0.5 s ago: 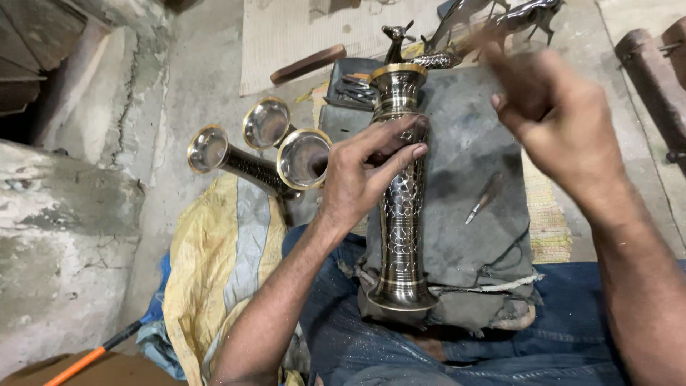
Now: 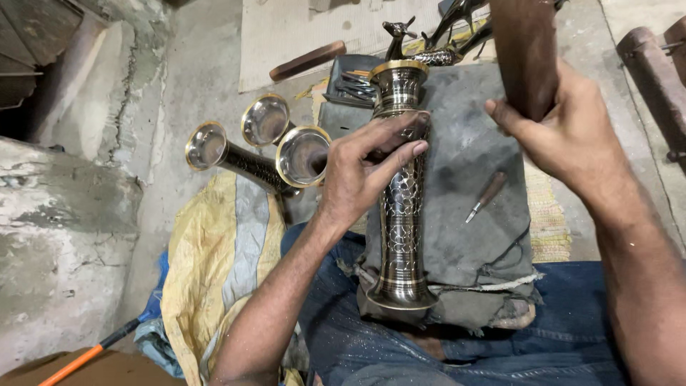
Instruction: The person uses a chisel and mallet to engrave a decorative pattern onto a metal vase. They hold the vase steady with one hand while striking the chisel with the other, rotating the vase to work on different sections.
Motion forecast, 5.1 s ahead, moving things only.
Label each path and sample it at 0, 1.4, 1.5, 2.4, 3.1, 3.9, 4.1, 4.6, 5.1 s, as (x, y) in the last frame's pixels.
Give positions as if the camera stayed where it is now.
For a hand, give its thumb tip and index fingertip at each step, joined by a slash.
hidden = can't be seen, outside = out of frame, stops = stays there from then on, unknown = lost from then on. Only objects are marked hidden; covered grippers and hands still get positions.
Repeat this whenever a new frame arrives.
wooden mallet bar: (527, 59) (493, 106) (522, 83) (502, 50) (516, 58) (506, 41) (506, 45) (503, 34) (512, 74)
small engraving chisel: (415, 129) (389, 123) (386, 133) (394, 133) (395, 133) (396, 127) (396, 126) (396, 126) (395, 132)
left hand: (417, 152)/(411, 116) (403, 141)/(386, 115) (403, 141)/(382, 119) (408, 143)/(386, 126) (408, 144)/(387, 121) (408, 142)/(389, 117) stops
right hand: (501, 122)/(520, 100) (501, 126)/(499, 97) (510, 96)/(519, 73) (488, 66)/(502, 35) (508, 49)/(503, 25) (506, 74)/(520, 42) (498, 67)/(516, 40) (496, 73)/(501, 34) (511, 83)/(517, 58)

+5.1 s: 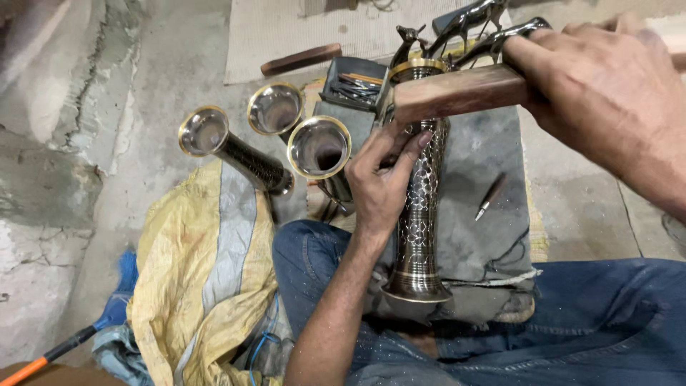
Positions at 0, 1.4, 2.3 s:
wooden mallet bar: (525, 84) (488, 79) (528, 87)
right hand: (523, 93)/(532, 69) (468, 114)/(477, 70) (511, 91)/(518, 68)

